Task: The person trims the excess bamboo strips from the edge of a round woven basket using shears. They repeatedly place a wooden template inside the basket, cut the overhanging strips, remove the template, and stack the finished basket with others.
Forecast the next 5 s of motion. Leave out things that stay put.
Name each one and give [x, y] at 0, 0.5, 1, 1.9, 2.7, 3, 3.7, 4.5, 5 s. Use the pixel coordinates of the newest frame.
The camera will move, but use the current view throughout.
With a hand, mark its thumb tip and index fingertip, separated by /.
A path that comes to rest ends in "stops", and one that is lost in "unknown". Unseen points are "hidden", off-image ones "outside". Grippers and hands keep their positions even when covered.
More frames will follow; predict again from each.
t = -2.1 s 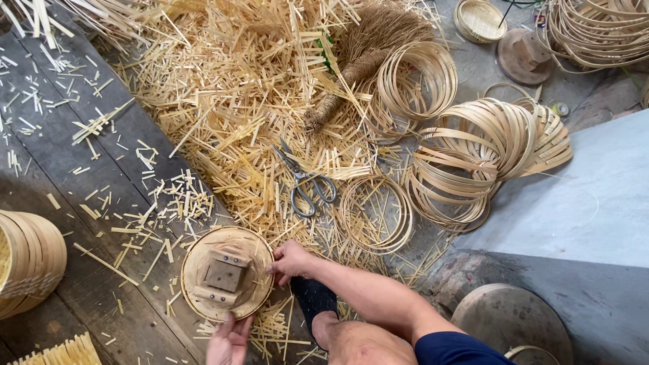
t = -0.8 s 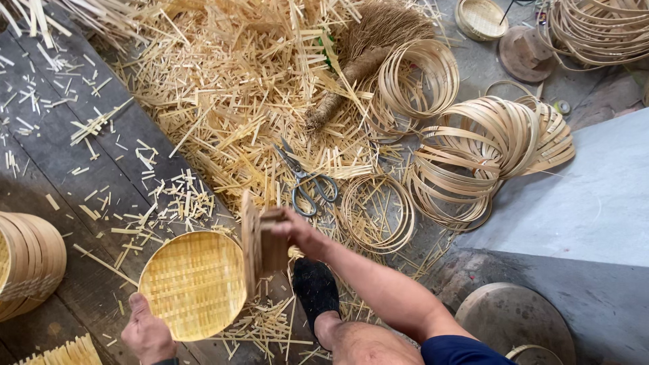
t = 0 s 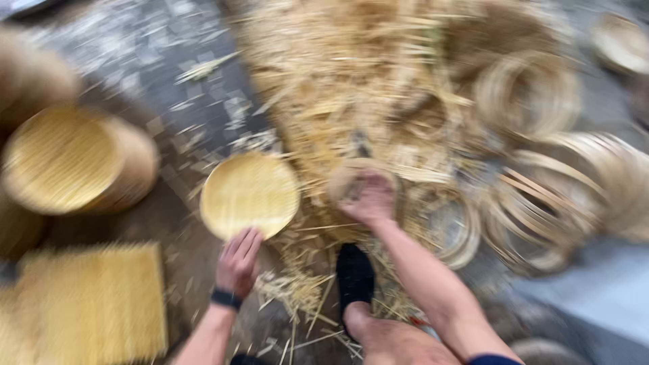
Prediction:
round woven bamboo basket: [249, 197] [50, 163] [55, 162] [77, 165] stops
round wooden template with handle: [363, 193] [362, 196] [364, 193] [269, 231] [269, 231] hidden hidden hidden hidden
woven bamboo mat (basket base): [93, 302] [93, 302] [93, 302] [76, 326] [40, 352] [242, 251] [250, 231] [259, 226] [259, 226]
thin bamboo hoop: hidden hidden hidden hidden hidden hidden hidden [477, 234] [513, 134]
left hand: [250, 254]/[260, 233] [79, 205]/[82, 193] [88, 204]/[92, 194] [158, 307]/[107, 307] [97, 351]/[88, 324] [258, 307]/[267, 276] [220, 262]/[213, 253] [175, 258]/[141, 252] [188, 243]/[160, 232]
right hand: [338, 204]/[365, 175] [342, 209]/[369, 169] [346, 208]/[371, 167] [320, 233]/[315, 238] [323, 229]/[320, 232] [315, 215]/[302, 221] [335, 210]/[342, 201] [446, 238]/[446, 246] [488, 94]/[468, 108]

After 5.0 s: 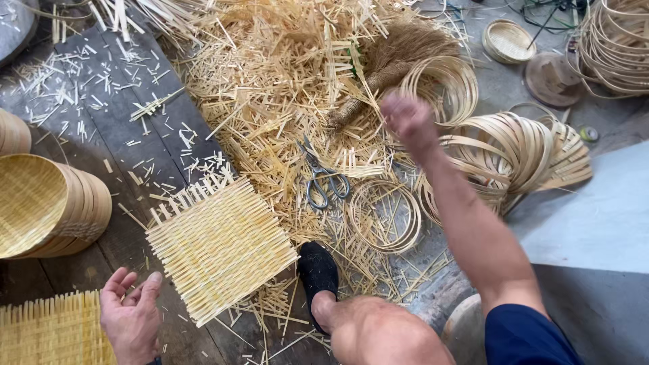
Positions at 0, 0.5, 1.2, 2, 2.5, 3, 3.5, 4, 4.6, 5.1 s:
thin bamboo hoop: [399, 119] outside outside outside outside outside outside hidden hidden hidden
bamboo rim hoop: [383, 215] [387, 210] [409, 212] [221, 253] [199, 258] [180, 245] [164, 250] [210, 247] [227, 258] [222, 253]
left hand: [156, 280]/[126, 276] [153, 272]/[125, 271] [189, 261]/[176, 253] [110, 239]/[131, 278] [100, 254]/[106, 282] [104, 271]/[119, 286] [95, 270]/[110, 285] [150, 272]/[166, 269] [174, 275]/[190, 288] [191, 274]/[184, 270]
right hand: [394, 102]/[385, 116] [372, 245]/[378, 247] [381, 217]/[388, 223] [213, 178]/[233, 205] [222, 190]/[233, 221] [240, 182]/[229, 209] [232, 198]/[243, 226] [260, 204]/[255, 200] [260, 195]/[274, 209] [262, 220]/[262, 208]

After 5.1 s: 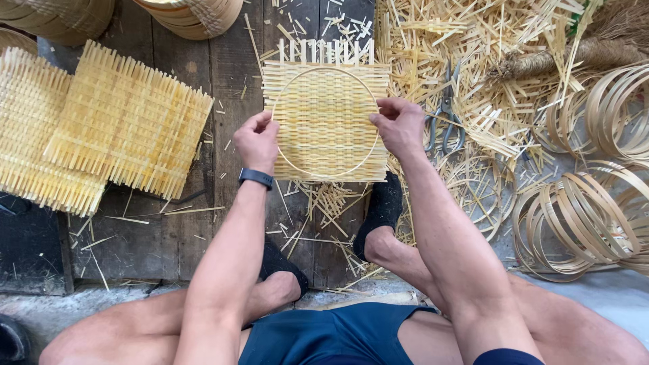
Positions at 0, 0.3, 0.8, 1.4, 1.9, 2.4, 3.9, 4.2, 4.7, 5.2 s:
round wooden template with handle: hidden hidden hidden hidden hidden hidden [341, 143] [328, 140] [335, 140] [341, 146]
woven bamboo mat (basket base): [327, 120] [327, 120] [327, 120] [327, 120] [328, 103] [334, 93] [350, 141] [336, 136] [341, 134] [346, 141]
bamboo rim hoop: [326, 123] [326, 118] [326, 122] [326, 123] [331, 112] [331, 104] hidden hidden hidden hidden
metal shears: [446, 109] [446, 109] [446, 109] [446, 109] [446, 109] [446, 109] [446, 109] [444, 119] [445, 172] [406, 137]
left hand: [277, 121]/[272, 111] [277, 124]/[272, 116] [280, 127]/[273, 121] [280, 126]/[275, 124] [326, 64]/[325, 56] [323, 59]/[321, 63] [318, 190]/[327, 187] [352, 141]/[293, 124] [354, 150]/[326, 103] [362, 165]/[343, 112]
right hand: [372, 116]/[379, 104] [374, 118]/[377, 102] [375, 116]/[379, 110] [373, 117]/[378, 111] [299, 163]/[298, 123] [307, 148]/[299, 124] [439, 156]/[450, 146] [423, 155]/[444, 148] [427, 191]/[428, 193] [423, 149]/[430, 141]

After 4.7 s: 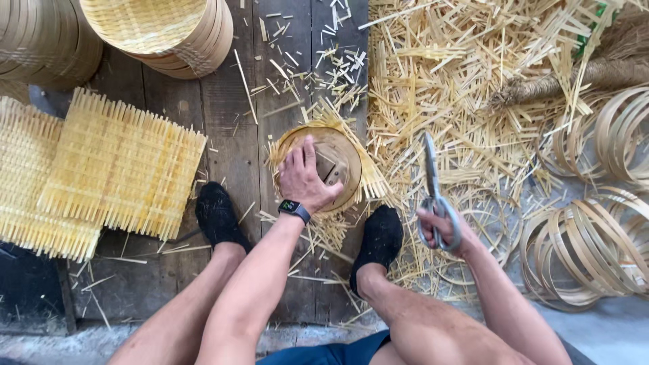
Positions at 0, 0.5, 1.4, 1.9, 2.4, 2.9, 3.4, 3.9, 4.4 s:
round wooden template with handle: [320, 167] [328, 172] [327, 168] [332, 176] [328, 179] [326, 174] [327, 174] [332, 174] [333, 177]
woven bamboo mat (basket base): [322, 167] [329, 172] [325, 169] [331, 176] [325, 179] [322, 174] [324, 173] [330, 172] [331, 178]
metal shears: [435, 200] [396, 160] [396, 152] [383, 145] [378, 144] [387, 146] [385, 144] [377, 144] [383, 147]
left hand: [341, 176]/[309, 131] [351, 189]/[328, 138] [351, 184]/[315, 139] [333, 199]/[346, 149] [325, 203]/[355, 157] [338, 200]/[317, 143] [320, 207]/[338, 149] [340, 200]/[336, 146] [323, 199]/[353, 162]
right hand: [420, 213]/[423, 214] [417, 169]/[425, 159] [404, 158]/[423, 148] [401, 153]/[417, 144] [394, 150]/[411, 141] [404, 148]/[416, 142] [399, 154]/[416, 138] [391, 155]/[409, 140] [395, 154]/[414, 145]

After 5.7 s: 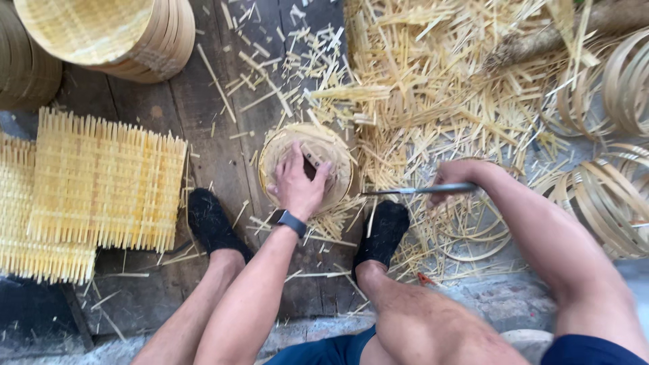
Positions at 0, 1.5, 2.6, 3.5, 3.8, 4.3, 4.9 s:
round wooden template with handle: [307, 168] [314, 172] [314, 172] [386, 141] [411, 139] stops
woven bamboo mat (basket base): [307, 168] [315, 174] [318, 168] [283, 169] [274, 163] outside outside
metal shears: [426, 190] [373, 112] stops
left hand: [330, 166]/[293, 140] [270, 125]/[271, 128] [297, 200]/[298, 196] [226, 148]/[236, 149] [327, 171]/[299, 148] [156, 82]/[169, 62] [115, 50]/[108, 29]
right hand: [433, 207]/[440, 202] [396, 123]/[391, 129] [351, 182]/[352, 190] [394, 153]/[422, 132] [395, 151]/[436, 112] [396, 150]/[437, 114] [401, 152]/[438, 113]

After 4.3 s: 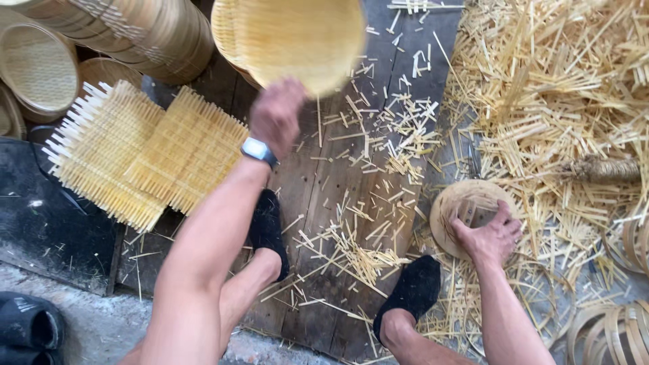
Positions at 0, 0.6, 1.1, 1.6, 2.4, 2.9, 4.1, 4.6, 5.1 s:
round wooden template with handle: [474, 219] [474, 217] [388, 192] [360, 201] stops
woven bamboo mat (basket base): [301, 36] [257, 16] [260, 23] [260, 23] [265, 34] [261, 36] [244, 32] stops
square woven bamboo mat: [188, 150] [188, 150] [188, 150] [188, 150] [188, 150] [188, 150] [188, 150] [192, 145] [321, 170]
left hand: [285, 99]/[301, 88] [263, 66]/[266, 50] [347, 185]/[339, 170] [203, 68]/[195, 67] [204, 27]/[200, 33] [198, 24]/[197, 31] [195, 43]/[161, 30] [236, 200]/[208, 162] [303, 219]/[314, 198]
right hand: [454, 221]/[503, 202] [459, 225]/[506, 201] [429, 208]/[410, 201] [411, 169]/[410, 159] [304, 17]/[309, 9] outside [315, 5]/[324, 12] [467, 288]/[472, 276] [448, 211]/[427, 207]

